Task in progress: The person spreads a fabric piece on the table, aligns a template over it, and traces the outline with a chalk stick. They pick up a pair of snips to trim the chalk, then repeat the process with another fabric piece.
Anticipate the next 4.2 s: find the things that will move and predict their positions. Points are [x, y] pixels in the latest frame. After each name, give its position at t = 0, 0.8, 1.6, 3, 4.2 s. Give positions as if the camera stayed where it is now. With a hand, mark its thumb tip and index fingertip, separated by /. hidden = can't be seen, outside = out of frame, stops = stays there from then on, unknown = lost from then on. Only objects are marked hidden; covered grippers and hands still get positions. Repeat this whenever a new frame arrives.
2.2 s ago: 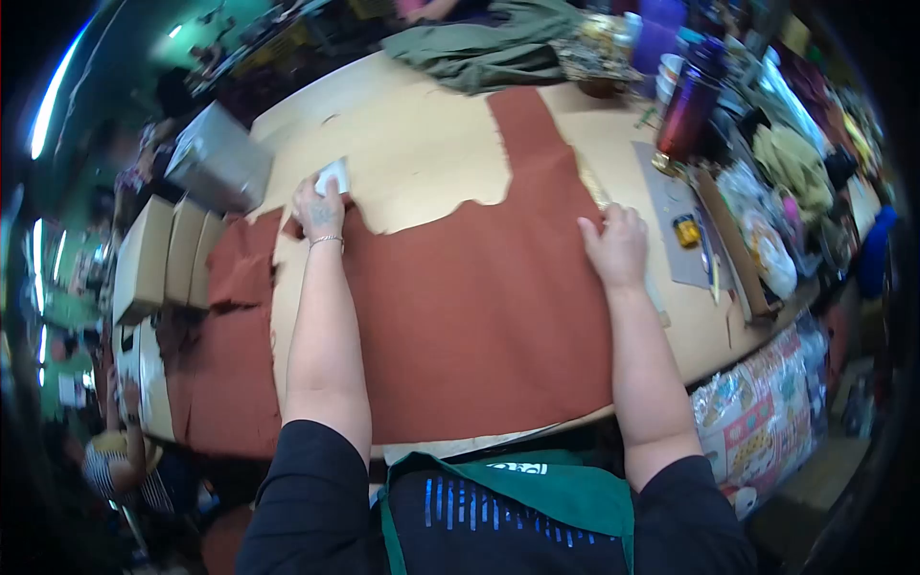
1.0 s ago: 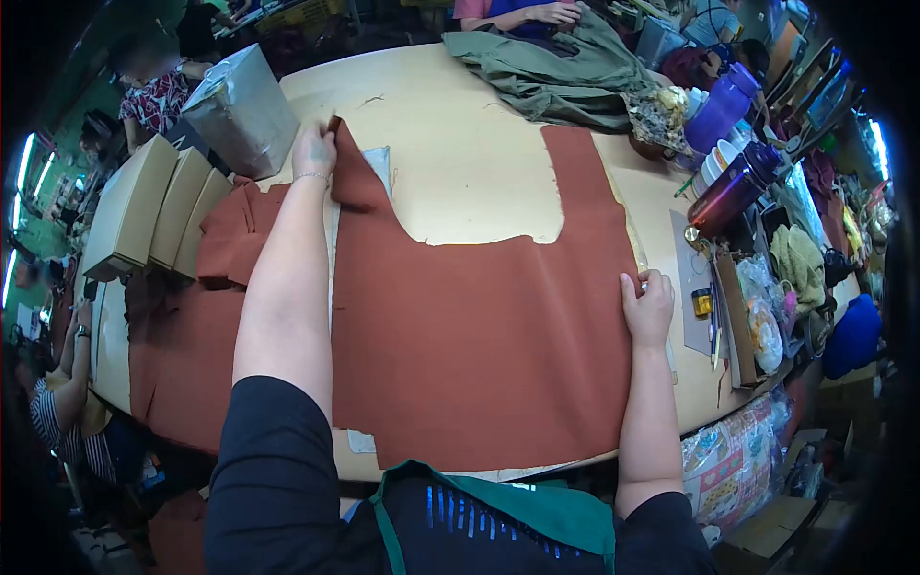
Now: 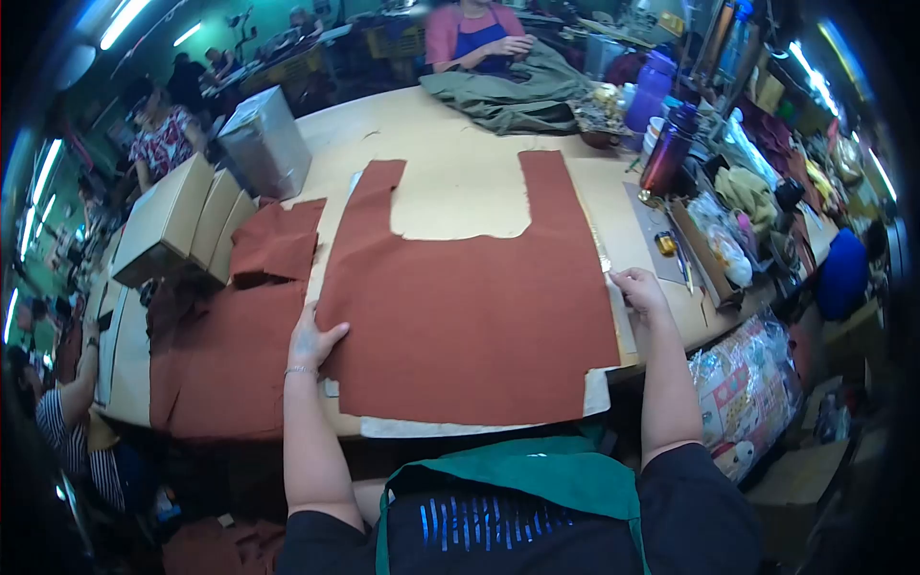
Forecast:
rust-red U-shaped fabric piece: [467, 316] [446, 312] [464, 327] [473, 290] hidden
grey U-shaped template with yellow tape: [453, 428] [626, 205] [691, 196] [700, 216] [715, 235]
white chalk stick: [628, 277] [718, 244] [737, 296] hidden hidden
left hand: [346, 327]/[322, 300] [356, 356]/[320, 323] [522, 427]/[519, 375] [545, 396]/[534, 337] unknown
right hand: [612, 272]/[618, 280] [707, 224]/[698, 213] [737, 270]/[733, 262] [755, 315]/[755, 301] [780, 332]/[781, 318]

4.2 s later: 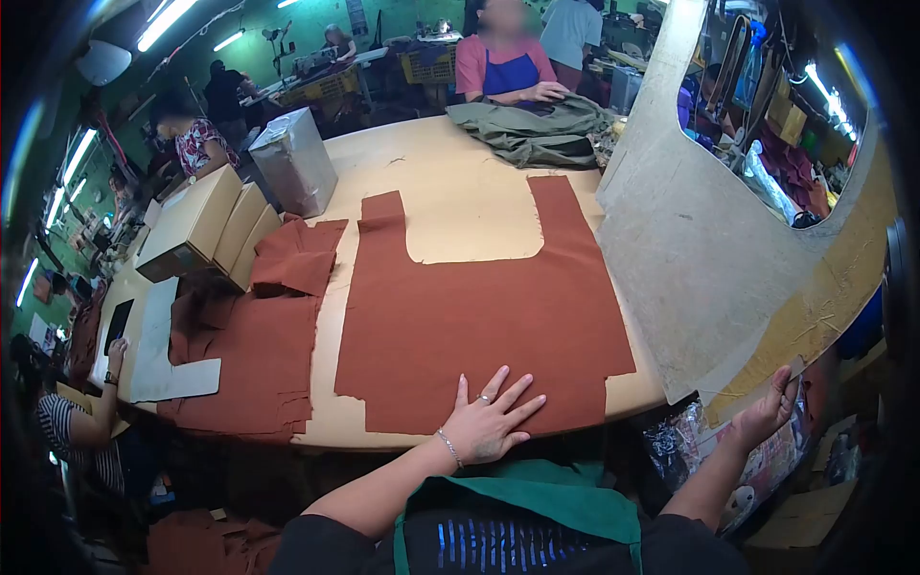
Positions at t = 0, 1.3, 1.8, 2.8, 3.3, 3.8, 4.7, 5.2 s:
rust-red U-shaped fabric piece: hidden [490, 336] [492, 349] [475, 320] [474, 325] [520, 402] stops
grey U-shaped template with yellow tape: [719, 273] [713, 281] [706, 267] [704, 284] [722, 280] [706, 284] [463, 334] [469, 335]
right hand: [786, 374]/[788, 359] [800, 379]/[806, 366] [802, 381]/[806, 368] [804, 376]/[811, 363] [829, 404]/[834, 390] [830, 402]/[833, 389] [591, 291]/[606, 288] [588, 284]/[611, 280]

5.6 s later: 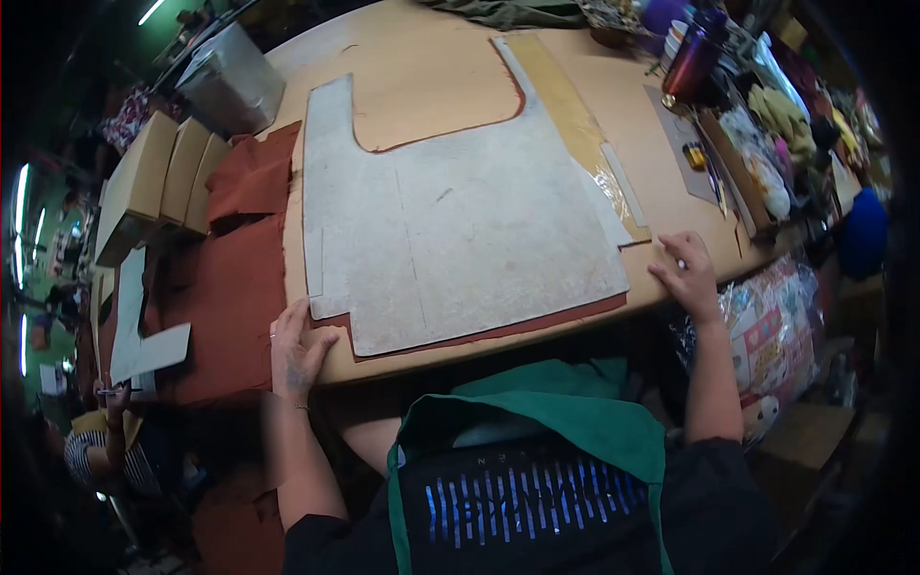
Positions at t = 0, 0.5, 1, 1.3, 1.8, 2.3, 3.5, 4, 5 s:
grey U-shaped template with yellow tape: [460, 223] [458, 202] [448, 200] [468, 204] [463, 206] [461, 198] [451, 198] [460, 201] [477, 204]
white chalk stick: [681, 263] [668, 216] [657, 193] [656, 198] [647, 200] [648, 200] [647, 199] [647, 202] [644, 193]
left hand: [330, 334]/[308, 299] [320, 269]/[307, 249] [322, 238]/[308, 234] [319, 246]/[311, 222] [327, 247]/[307, 218] [331, 256]/[308, 219] [332, 258]/[309, 224] [332, 257]/[309, 225] [327, 264]/[302, 228]
right hand: [657, 264]/[667, 237] [644, 213]/[654, 198] [634, 194]/[637, 190] [633, 204]/[636, 194] [625, 209]/[634, 203] [628, 205]/[638, 200] [630, 204]/[638, 196] [629, 205]/[638, 195] [625, 207]/[637, 188]

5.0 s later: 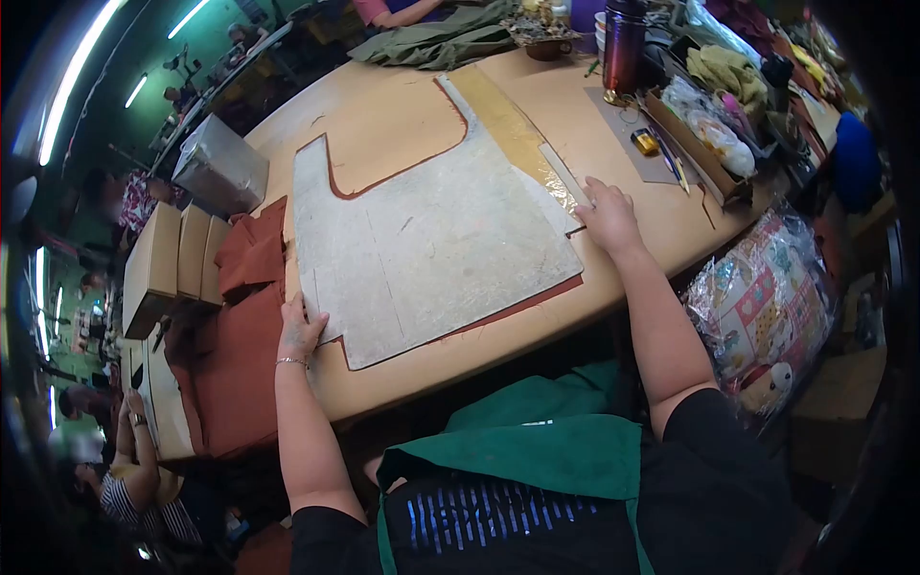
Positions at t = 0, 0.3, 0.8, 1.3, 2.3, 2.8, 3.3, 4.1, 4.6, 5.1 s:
white chalk stick: [594, 194] [593, 192] [594, 195] [595, 195] [601, 194] [601, 194] [599, 194] [597, 196] [609, 188] [388, 295]
right hand: [578, 213]/[586, 191] [575, 206]/[579, 190] [577, 211]/[583, 191] [579, 210]/[585, 191] [582, 209]/[585, 193] [582, 210]/[586, 194] [577, 214]/[583, 196] [575, 212]/[583, 194] [589, 195]/[590, 186] [378, 280]/[386, 291]

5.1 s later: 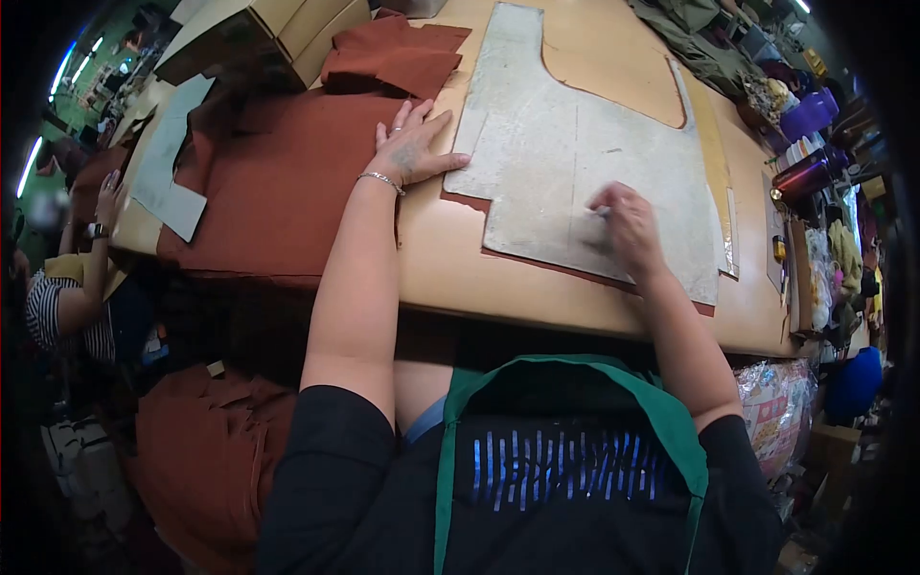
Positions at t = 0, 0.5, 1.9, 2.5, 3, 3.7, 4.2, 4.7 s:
white chalk stick: [599, 211] [461, 177] [727, 301] [738, 274] [739, 276] [774, 286] [711, 238] [668, 139]
left hand: [467, 169]/[444, 115] [459, 180]/[448, 116] [502, 235]/[495, 175] [688, 328]/[704, 294] unknown
right hand: [608, 193]/[594, 205] [452, 181]/[450, 182] [720, 298]/[718, 299] [736, 274]/[733, 275] [740, 273]/[735, 274] [777, 280]/[771, 284] [712, 230]/[708, 241] [662, 128]/[668, 141]

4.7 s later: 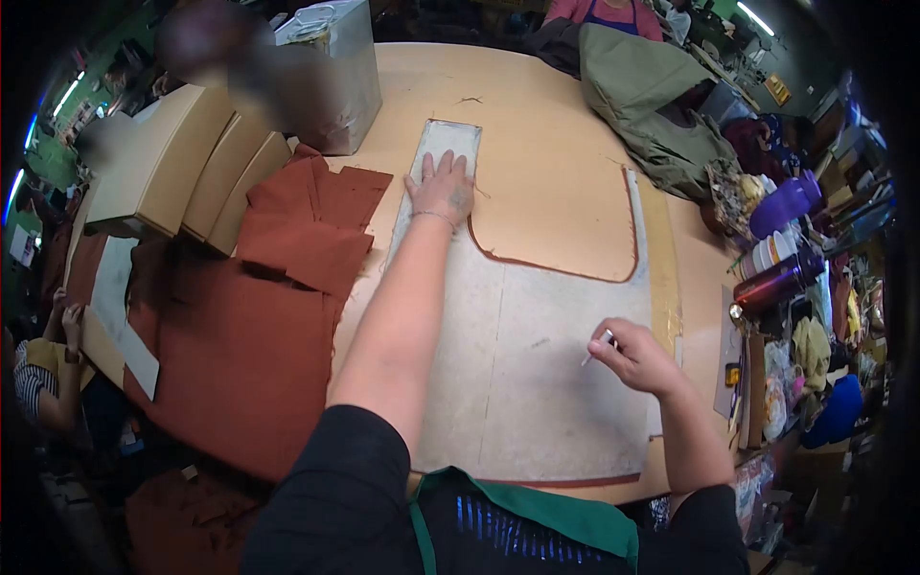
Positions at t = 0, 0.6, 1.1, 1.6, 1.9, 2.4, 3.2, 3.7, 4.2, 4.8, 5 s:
white chalk stick: [598, 348] [449, 106] [495, 112] [488, 165] [483, 222] [614, 273] [682, 272] [678, 277] [677, 265] [584, 262] [630, 267]
left hand: [470, 181]/[462, 162] [466, 176]/[458, 157] [461, 175]/[459, 159] [458, 177]/[456, 157] [458, 176]/[455, 157] [459, 177]/[453, 157] [632, 226]/[629, 205] [631, 225]/[627, 199] [640, 371]/[652, 331] stops
right hand: [592, 339]/[599, 347] [440, 100]/[449, 109] [482, 108]/[493, 114] [477, 164]/[487, 171] [476, 221]/[481, 224] [610, 271]/[610, 275] [683, 281]/[682, 275] [677, 282]/[678, 273] [673, 260]/[666, 260] [580, 262]/[580, 271] [621, 264]/[624, 273]

